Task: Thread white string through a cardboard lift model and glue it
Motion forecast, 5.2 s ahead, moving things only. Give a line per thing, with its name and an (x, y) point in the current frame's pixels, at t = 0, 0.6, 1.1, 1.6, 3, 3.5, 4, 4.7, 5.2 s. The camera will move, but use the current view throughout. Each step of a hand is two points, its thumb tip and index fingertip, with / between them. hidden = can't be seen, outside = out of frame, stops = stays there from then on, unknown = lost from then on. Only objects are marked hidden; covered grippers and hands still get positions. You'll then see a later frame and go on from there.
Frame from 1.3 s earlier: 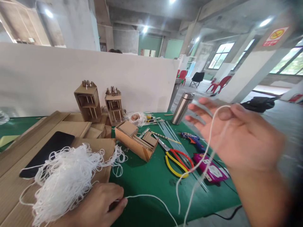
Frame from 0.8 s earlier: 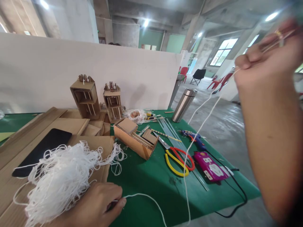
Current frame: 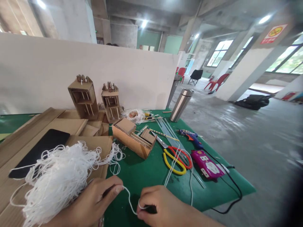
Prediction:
tangled bundle of white string: (59, 178) (66, 177) (75, 162) (78, 166) (82, 166) (88, 166) (97, 164) stops
left hand: (120, 186)/(117, 199) (114, 181)/(117, 189) (92, 168)/(94, 152) (86, 166)/(89, 154) (91, 172)/(97, 169) (102, 166)/(106, 164) (112, 157)/(114, 157) (108, 149)/(110, 148) (111, 160)/(114, 161)
right hand: (138, 216)/(140, 217) (176, 139)/(183, 147) (176, 140)/(180, 146) (164, 162)/(166, 170) (115, 160)/(119, 171) (117, 153)/(116, 163) (118, 154)/(121, 157) (118, 158)/(121, 160) (125, 147)/(123, 146)

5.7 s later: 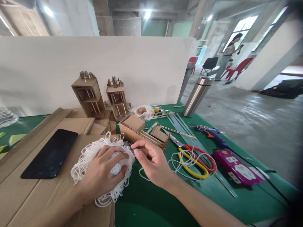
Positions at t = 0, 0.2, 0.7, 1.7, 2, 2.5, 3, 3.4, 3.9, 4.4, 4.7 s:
left hand: (123, 162)/(128, 159) (122, 162)/(130, 155) (122, 162)/(128, 151) (111, 159)/(123, 160) (118, 156)/(123, 157) (118, 157)/(125, 158) (122, 158)/(125, 159) (122, 160)/(127, 155) (120, 158)/(122, 158) (122, 158)/(124, 162) (123, 158)/(123, 162)
right hand: (134, 150)/(131, 152) (128, 159)/(129, 154) (135, 155)/(138, 152) (132, 157)/(137, 160) (133, 158)/(138, 161) (133, 157)/(137, 160) (133, 157)/(137, 160) (132, 158)/(133, 158) (138, 149)/(137, 147) stops

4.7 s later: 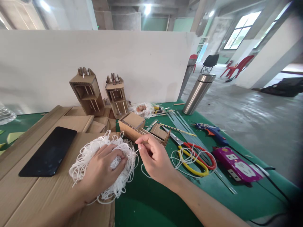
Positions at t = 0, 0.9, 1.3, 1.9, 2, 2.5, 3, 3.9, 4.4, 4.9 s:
left hand: (123, 156)/(123, 160) (120, 156)/(121, 160) (118, 157)/(120, 161) (117, 157)/(121, 161) (116, 158)/(120, 161) (118, 160)/(115, 166) (121, 159)/(114, 166) (113, 162)/(117, 174) (121, 162)/(117, 170) (116, 165)/(116, 171)
right hand: (139, 146)/(137, 146) (136, 156)/(128, 154) (141, 149)/(133, 151) (131, 157)/(132, 158) (132, 156)/(133, 158) (134, 151)/(135, 154) (137, 149)/(137, 153) (135, 152)/(135, 154) (123, 172)/(117, 162) (126, 164)/(125, 169)

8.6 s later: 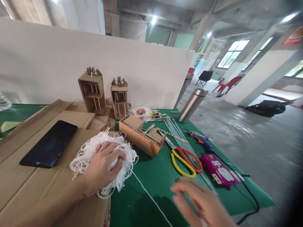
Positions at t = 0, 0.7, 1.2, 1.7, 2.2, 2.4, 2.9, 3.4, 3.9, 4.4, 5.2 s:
tangled bundle of white string: (104, 161) (103, 161) (103, 161) (103, 160) (106, 160) (108, 159) (111, 157) (112, 156) (113, 156) (111, 158) (114, 155)
left hand: (119, 156)/(122, 162) (117, 162)/(122, 159) (117, 163)/(120, 163) (117, 162)/(120, 162) (123, 160)/(124, 161) (122, 161)/(128, 161) (128, 166)/(128, 169) (127, 167)/(126, 171) (129, 165)/(131, 160) (128, 163)/(125, 164) (129, 166)/(127, 165)
right hand: (172, 197)/(170, 198) (133, 160)/(141, 173) (134, 147)/(138, 159) (136, 142)/(139, 152) (143, 139)/(144, 150) (150, 136)/(149, 147) (155, 136)/(154, 146) (156, 133)/(156, 143) (160, 135)/(159, 146) (164, 131)/(163, 143) (167, 128)/(169, 138)

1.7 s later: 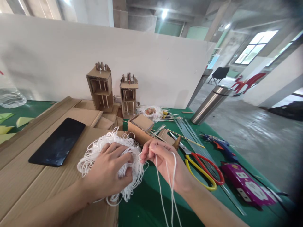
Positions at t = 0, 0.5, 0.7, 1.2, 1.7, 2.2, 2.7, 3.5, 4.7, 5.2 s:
tangled bundle of white string: (112, 165) (115, 164) (117, 164) (120, 162) (122, 161) (123, 162) (121, 163) (124, 160) (126, 158) (129, 159)
left hand: (126, 166)/(130, 166) (132, 164)/(134, 166) (132, 165)/(138, 165) (138, 171)/(138, 175) (137, 174)/(137, 178) (141, 172)/(143, 165) (139, 169)/(135, 169) (140, 172)/(138, 171) (135, 167)/(141, 172) (138, 169)/(145, 171)
right hand: (150, 146)/(154, 159) (159, 144)/(160, 157) (168, 141)/(167, 154) (174, 141)/(173, 154) (176, 138)/(175, 150) (182, 141)/(181, 155) (186, 136)/(186, 151) (190, 132)/(192, 145) (188, 133)/(189, 146) (192, 139)/(193, 156)

